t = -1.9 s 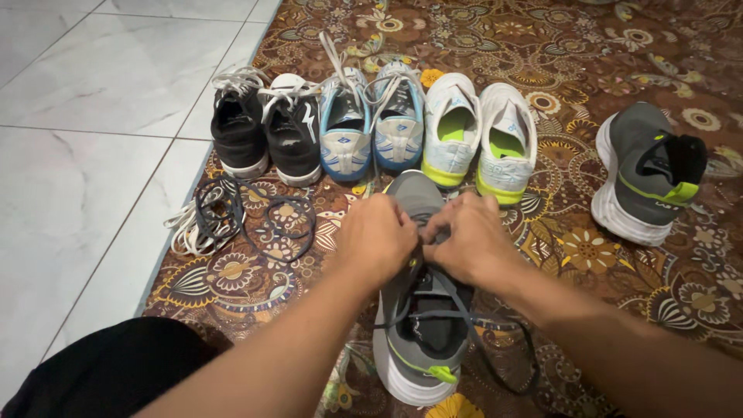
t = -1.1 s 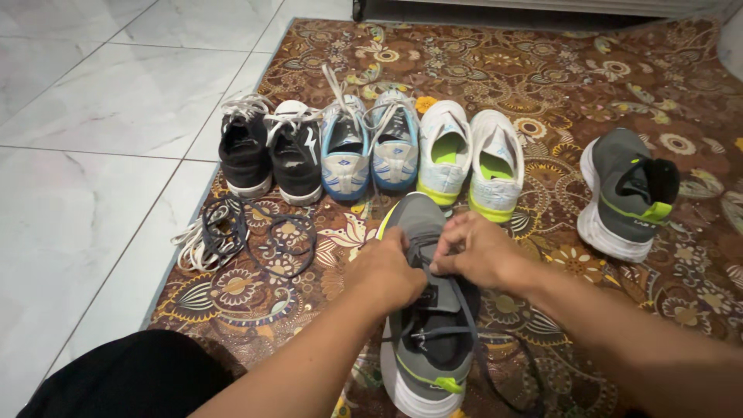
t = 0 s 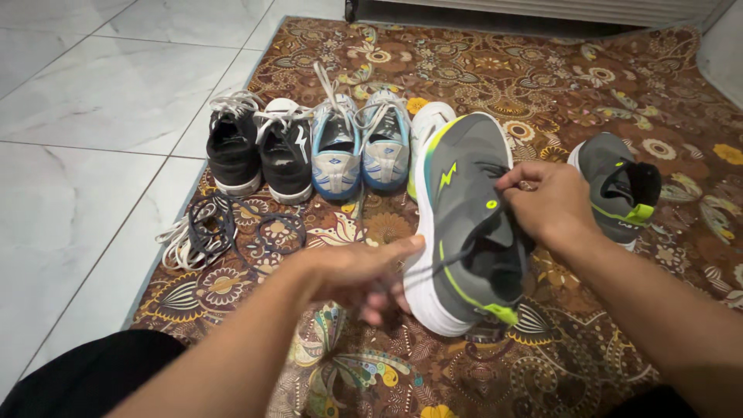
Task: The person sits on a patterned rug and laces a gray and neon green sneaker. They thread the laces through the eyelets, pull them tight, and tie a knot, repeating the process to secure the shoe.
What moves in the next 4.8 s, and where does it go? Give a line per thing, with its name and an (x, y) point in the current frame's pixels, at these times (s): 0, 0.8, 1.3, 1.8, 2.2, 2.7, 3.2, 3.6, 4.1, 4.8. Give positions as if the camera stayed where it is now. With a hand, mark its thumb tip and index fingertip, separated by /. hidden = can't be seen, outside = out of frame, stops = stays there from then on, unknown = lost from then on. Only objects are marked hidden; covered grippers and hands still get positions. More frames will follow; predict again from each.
gray and neon green sneaker: (464, 226) (431, 287) (436, 289) (436, 289) (436, 289) (436, 289) (436, 289) (436, 289) (441, 286) (442, 290)
dark gray shoelace: (453, 258) (437, 175) (387, 117) (432, 124) (444, 169) (454, 209) (459, 208) (467, 214) (462, 226) (463, 231)
left hand: (412, 238)/(401, 309) (433, 66)/(432, 110) outside/(400, 5) (373, 11)/(385, 14) (401, 155)/(394, 166) (461, 201)/(453, 215) (468, 189)/(472, 203) (451, 207)/(446, 211) (450, 244)/(451, 239) (449, 240)/(447, 237)
right hand: (507, 191)/(501, 187) (453, 230)/(445, 207) (538, 83)/(524, 75) (472, 190)/(480, 204) (486, 207)/(484, 215) (473, 225)/(472, 227) (471, 214)/(468, 211) (480, 219)/(486, 215) (468, 223)/(474, 221) (468, 226)/(475, 223)

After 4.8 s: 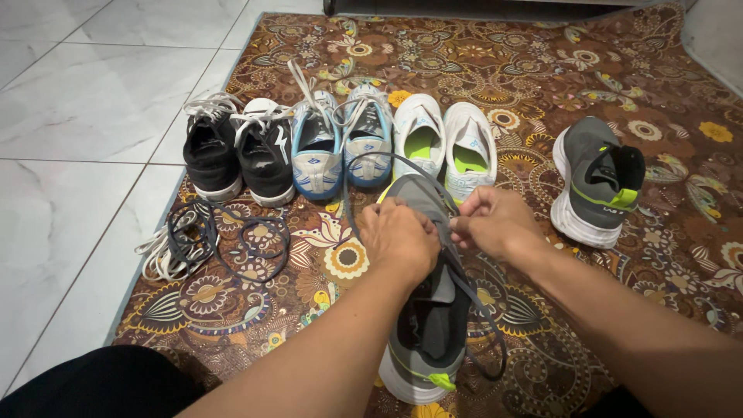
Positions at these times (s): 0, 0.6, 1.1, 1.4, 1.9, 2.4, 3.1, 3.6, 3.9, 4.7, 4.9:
gray and neon green sneaker: (425, 290) (425, 291) (424, 291) (423, 290) (420, 294) (411, 308) (409, 311) (372, 310) (384, 320) (459, 285) (453, 306)
dark gray shoelace: (448, 226) (448, 227) (446, 230) (448, 232) (444, 238) (438, 246) (428, 250) (406, 230) (405, 227) (384, 223) (453, 248)
left hand: (434, 237)/(432, 234) (432, 234)/(428, 233) (431, 237)/(429, 235) (431, 236)/(430, 237) (431, 238)/(429, 236) (420, 244)/(421, 241) (393, 265)/(391, 268) (364, 210)/(365, 209) (374, 202)/(381, 205) (183, 184)/(201, 186) (291, 243)/(273, 249)
right hand: (454, 221)/(460, 218) (450, 224)/(459, 221) (451, 224)/(459, 222) (452, 223)/(460, 222) (451, 232)/(450, 230) (425, 291)/(421, 246) (421, 157)/(414, 158) (406, 264)/(410, 247) (388, 266)/(390, 218) (491, 254)/(504, 242) (483, 261)/(490, 237)

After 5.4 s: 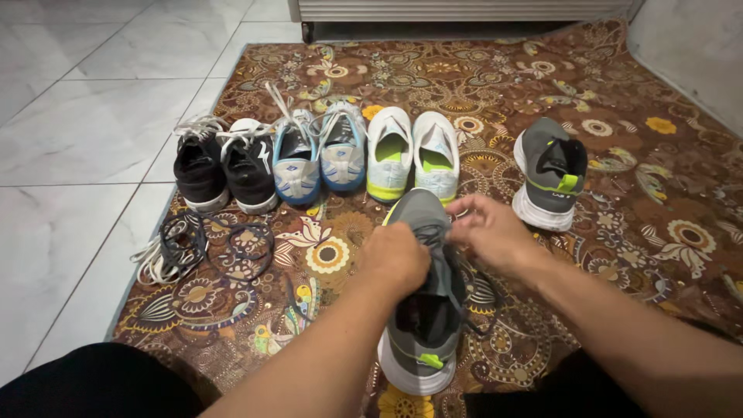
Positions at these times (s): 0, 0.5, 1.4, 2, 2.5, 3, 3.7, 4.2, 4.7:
dark gray shoelace: (437, 238) (441, 230) (393, 239) (438, 261) (438, 275) (428, 268) (430, 266) (429, 271) (443, 266)
left hand: (421, 249)/(405, 247) (432, 255)/(412, 242) (355, 241)/(344, 255) (435, 289)/(413, 303) (412, 251)/(390, 250) (408, 259)/(390, 242) stops
right hand: (449, 240)/(449, 215) (444, 208)/(445, 186) (453, 262)/(465, 265) (455, 268)/(473, 264) (457, 258)/(459, 241) (435, 254)/(433, 241) (425, 242)/(435, 244) (414, 253)/(425, 250) (418, 229)/(419, 236)

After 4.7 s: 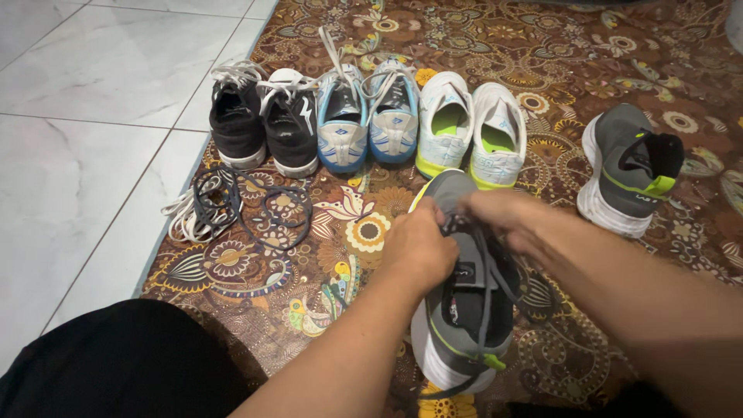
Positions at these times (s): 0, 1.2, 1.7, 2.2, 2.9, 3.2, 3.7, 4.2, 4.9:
gray and neon green sneaker: (460, 282) (466, 259) (448, 258) (451, 262) (449, 271) (450, 275) stops
dark gray shoelace: (476, 250) (473, 226) (459, 227) (456, 223) (508, 141) (535, 178) (452, 230) (460, 241) (462, 232)
left hand: (445, 245)/(436, 220) (464, 196)/(436, 186) (445, 185)/(444, 190) (440, 195)/(439, 203) (436, 199)/(435, 211) (436, 203)/(431, 220) (442, 220)/(427, 213) (452, 230)/(419, 219) (459, 260)/(447, 260)
right hand: (456, 209)/(455, 216) (473, 173)/(469, 170) (457, 223)/(459, 198) (466, 202)/(473, 208) outside outside (460, 217)/(469, 203) (481, 241)/(494, 219) (485, 243)/(493, 230)

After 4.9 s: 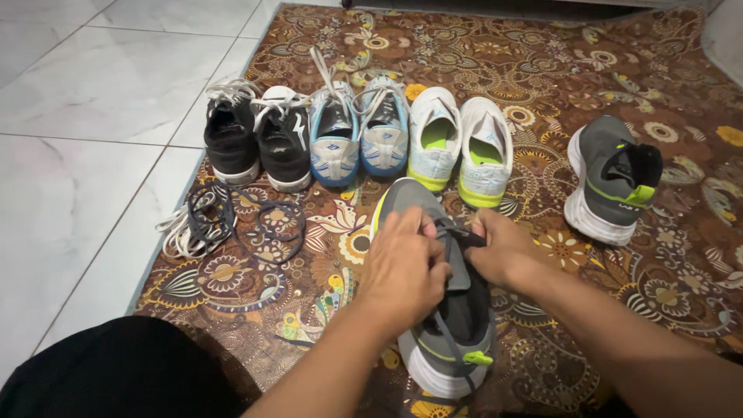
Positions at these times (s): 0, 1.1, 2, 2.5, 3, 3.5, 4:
dark gray shoelace: (448, 244) (437, 253) (432, 250) (434, 251) (453, 251) stops
left hand: (446, 271)/(435, 271) (434, 237)/(394, 219) (416, 241)/(397, 232) (420, 243)/(407, 229) (436, 246)/(420, 230) (430, 252)/(420, 232) (442, 246)/(420, 239)
right hand: (473, 254)/(481, 241) (442, 230)/(441, 224) (440, 222)/(443, 219) (450, 238)/(449, 232) (456, 238)/(451, 232) (445, 248)/(449, 226) (453, 252)/(458, 232)

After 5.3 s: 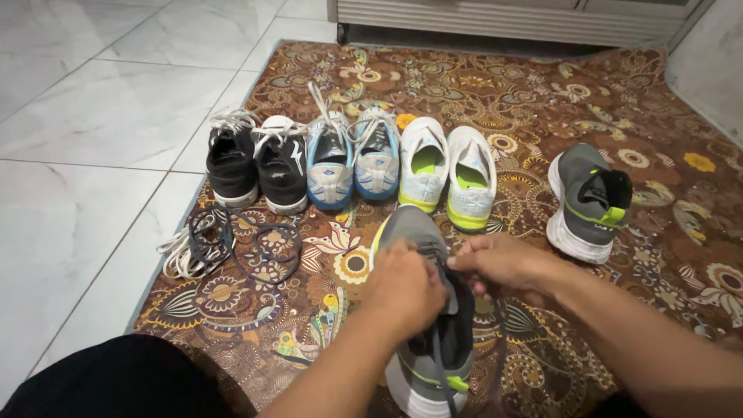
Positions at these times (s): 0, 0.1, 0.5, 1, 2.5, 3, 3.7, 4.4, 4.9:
gray and neon green sneaker: (426, 311) (427, 309) (424, 318) (419, 318) (426, 310) (429, 312) (429, 311) (417, 326) (438, 282)
dark gray shoelace: (450, 267) (456, 262) (441, 170) (523, 176) (438, 213) (440, 219) (438, 243) (441, 238) (424, 231)
left hand: (438, 280)/(434, 274) (443, 286)/(435, 280) (455, 202)/(450, 214) (475, 305)/(461, 306) (437, 276)/(437, 267) (438, 266)/(437, 264) (438, 262)/(435, 263) (439, 261)/(419, 255) (327, 198)/(345, 197)
right hand: (449, 261)/(460, 271) (448, 255)/(457, 264) (455, 102)/(453, 116) outside (466, 231)/(469, 231) (460, 247)/(460, 240) (449, 256)/(453, 252) (443, 276)/(450, 265) (471, 252)/(484, 243)

